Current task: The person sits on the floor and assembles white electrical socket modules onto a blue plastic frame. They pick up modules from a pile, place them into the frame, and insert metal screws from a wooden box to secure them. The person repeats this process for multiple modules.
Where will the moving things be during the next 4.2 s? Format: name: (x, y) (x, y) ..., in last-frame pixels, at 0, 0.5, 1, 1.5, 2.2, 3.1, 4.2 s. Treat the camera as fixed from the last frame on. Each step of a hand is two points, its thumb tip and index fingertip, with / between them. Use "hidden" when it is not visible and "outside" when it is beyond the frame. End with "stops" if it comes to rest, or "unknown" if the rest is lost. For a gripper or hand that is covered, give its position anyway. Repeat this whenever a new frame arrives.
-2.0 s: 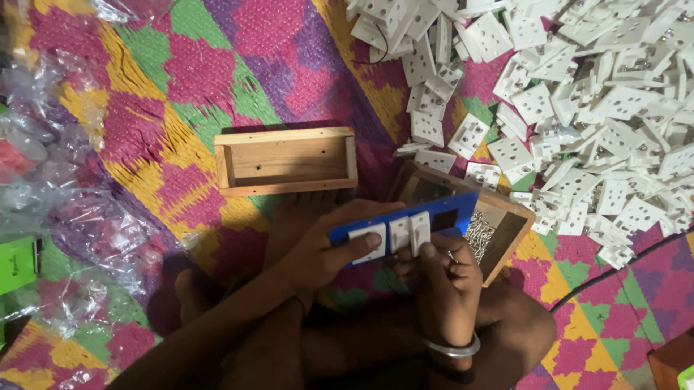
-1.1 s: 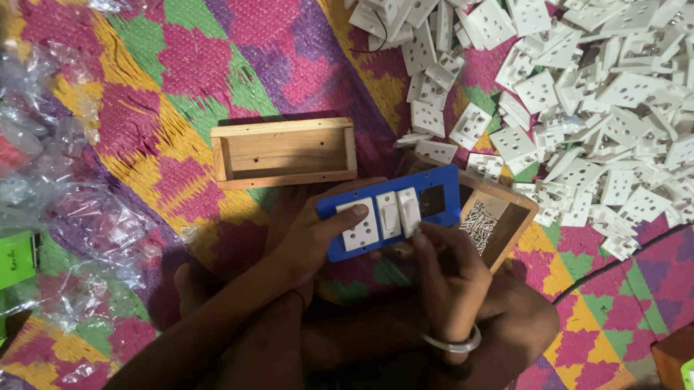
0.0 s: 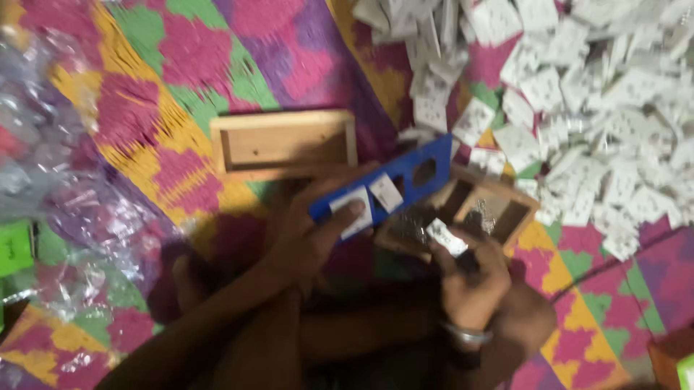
blue plastic switchboard frame: (383, 193) (372, 194) (372, 194) (383, 202) (393, 216) (396, 219) (368, 194)
narrow white switch module: (447, 237) (453, 243) (471, 246) (458, 246) (420, 227) (411, 224) (384, 192)
left hand: (361, 211)/(372, 179) (351, 207)/(362, 173) (350, 207)/(364, 174) (349, 208)/(369, 180) (364, 223)/(384, 193) (364, 226)/(386, 195) (337, 200)/(352, 168)
right hand: (441, 248)/(462, 234) (449, 251)/(462, 233) (473, 254)/(477, 232) (449, 252)/(464, 232) (407, 233)/(435, 219) (417, 234)/(425, 223) (410, 216)/(415, 207)

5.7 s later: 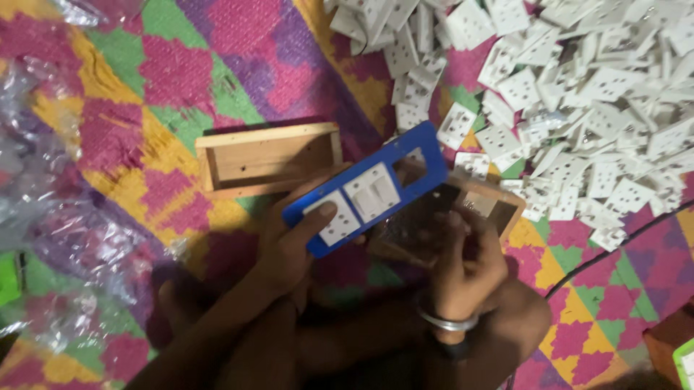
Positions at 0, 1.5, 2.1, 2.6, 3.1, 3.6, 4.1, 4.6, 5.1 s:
blue plastic switchboard frame: (367, 190) (363, 191) (355, 189) (358, 195) (384, 219) (382, 226) (393, 215) (370, 191) (363, 214)
narrow white switch module: (382, 187) (379, 189) (371, 186) (375, 190) (398, 217) (395, 229) (398, 215) (373, 195) (367, 213)
left hand: (332, 207)/(348, 171) (329, 206)/(343, 175) (326, 206)/(338, 171) (332, 212)/(342, 176) (358, 237)/(374, 204) (355, 251)/(376, 217) (378, 291)/(407, 243) (338, 244)/(357, 178) (315, 243)/(350, 198)
right hand: (445, 217)/(445, 211) (413, 223)/(420, 219) (404, 227)/(404, 222) (410, 231)/(412, 222) (405, 226)/(409, 221) (408, 223)/(454, 206) (461, 223)/(445, 221) (426, 229)/(424, 218) (387, 239)/(395, 231)

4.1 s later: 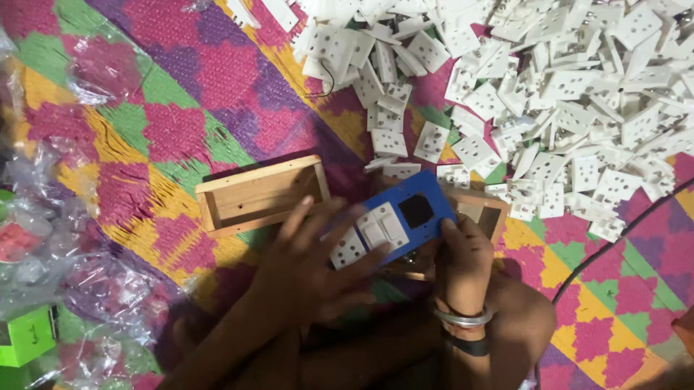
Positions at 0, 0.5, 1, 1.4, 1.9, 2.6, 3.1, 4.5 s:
blue plastic switchboard frame: (386, 224) (356, 205) (352, 227) (348, 224) (354, 220) (352, 221) (352, 208) (360, 238)
narrow white switch module: (390, 224) (359, 209) (356, 225) (351, 221) (356, 217) (356, 219) (354, 202) (363, 237)
left hand: (372, 297)/(386, 248) (329, 257)/(344, 195) (308, 258)/(340, 214) (307, 255)/(336, 213) (315, 259)/(336, 209) (312, 258)/(335, 210) (306, 236)/(340, 222) (331, 271)/(349, 217)
right hand: (451, 224)/(436, 224) (418, 234)/(415, 224) (388, 248)/(394, 240) (390, 246)/(392, 240) (376, 228)/(367, 226) (372, 226)/(383, 219) (391, 259)/(379, 228) (394, 233)/(400, 224)

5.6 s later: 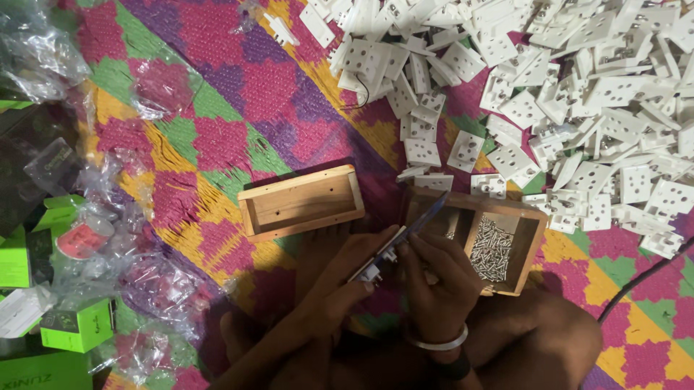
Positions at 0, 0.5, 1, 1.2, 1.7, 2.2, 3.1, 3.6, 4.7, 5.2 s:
blue plastic switchboard frame: (396, 241) (398, 245) (401, 251) (392, 230) (397, 230) (392, 231) (388, 237) (380, 230) (396, 235) (399, 234)
narrow white switch module: hidden (405, 248) (398, 237) (396, 233) (400, 233) (395, 233) (391, 240) (384, 229) (400, 236) (403, 236)
left hand: (367, 290)/(390, 231) (371, 292)/(396, 238) (374, 291)/(391, 249) (362, 276)/(371, 241) (365, 275)/(373, 240) (363, 273)/(372, 240) (367, 274)/(374, 240) (355, 269)/(362, 233) (371, 279)/(378, 239) (372, 281)/(381, 242)
right hand: (403, 247)/(414, 238) (420, 241)/(433, 239) (427, 238)/(447, 237) (440, 240)/(442, 232) (428, 251)/(431, 248) (417, 257)/(418, 247) (419, 259)/(422, 251) (427, 256)/(424, 246) (403, 258)/(404, 245) (401, 256)/(405, 247)

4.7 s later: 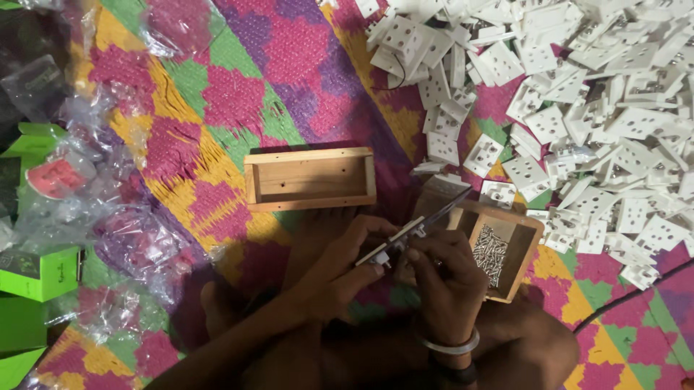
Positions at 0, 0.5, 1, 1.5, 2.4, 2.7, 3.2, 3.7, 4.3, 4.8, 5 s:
blue plastic switchboard frame: (412, 227) (416, 227) (414, 231) (414, 241) (361, 195) (343, 186) (361, 199) (378, 214) (395, 226) (396, 223) (383, 223)
narrow white switch module: (416, 230) (420, 230) (417, 233) (420, 241) (361, 191) (343, 183) (364, 194) (377, 214) (395, 227) (396, 223) (385, 221)
left hand: (380, 268)/(392, 229) (381, 271)/(395, 233) (382, 273)/(398, 236) (385, 281)/(402, 243) (295, 203)/(350, 197) (283, 207)/(335, 189) (300, 209)/(350, 201) (310, 219)/(363, 223) (325, 223)/(366, 225) (329, 227)/(365, 227) (323, 227)/(360, 232)
right hand: (411, 252)/(415, 240) (411, 250)/(419, 242) (424, 241)/(436, 242) (419, 249)/(438, 243) (428, 260)/(433, 253) (449, 267)/(448, 259) (424, 271)/(422, 267) (402, 250)/(400, 243) (394, 253)/(391, 243) (408, 257)/(427, 235) (430, 251)/(449, 238)

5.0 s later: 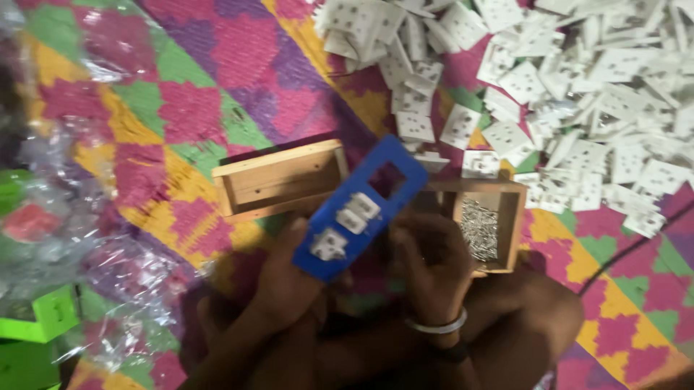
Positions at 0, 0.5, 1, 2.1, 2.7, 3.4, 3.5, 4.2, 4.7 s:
blue plastic switchboard frame: (361, 209) (364, 208) (371, 212) (358, 202) (362, 214) (394, 222) (394, 220) (366, 245) (365, 226)
narrow white switch module: (363, 207) (368, 204) (376, 209) (361, 195) (366, 209) (397, 223) (396, 221) (365, 244) (371, 226)
left hand: (299, 222)/(340, 222) (313, 221)/(344, 199) (325, 225)/(350, 209) (304, 213)/(342, 213) (307, 221)/(341, 209) (361, 256)/(373, 231) (360, 257)/(372, 233) (360, 281)/(346, 199) (340, 260)/(349, 191)
right hand: (412, 231)/(429, 215) (404, 240)/(402, 235) (384, 240)/(379, 234) (372, 269)/(365, 245) (378, 275)/(371, 246) (398, 229)/(429, 206) (395, 231)/(431, 205) (442, 262)/(436, 233) (486, 238)/(493, 223)

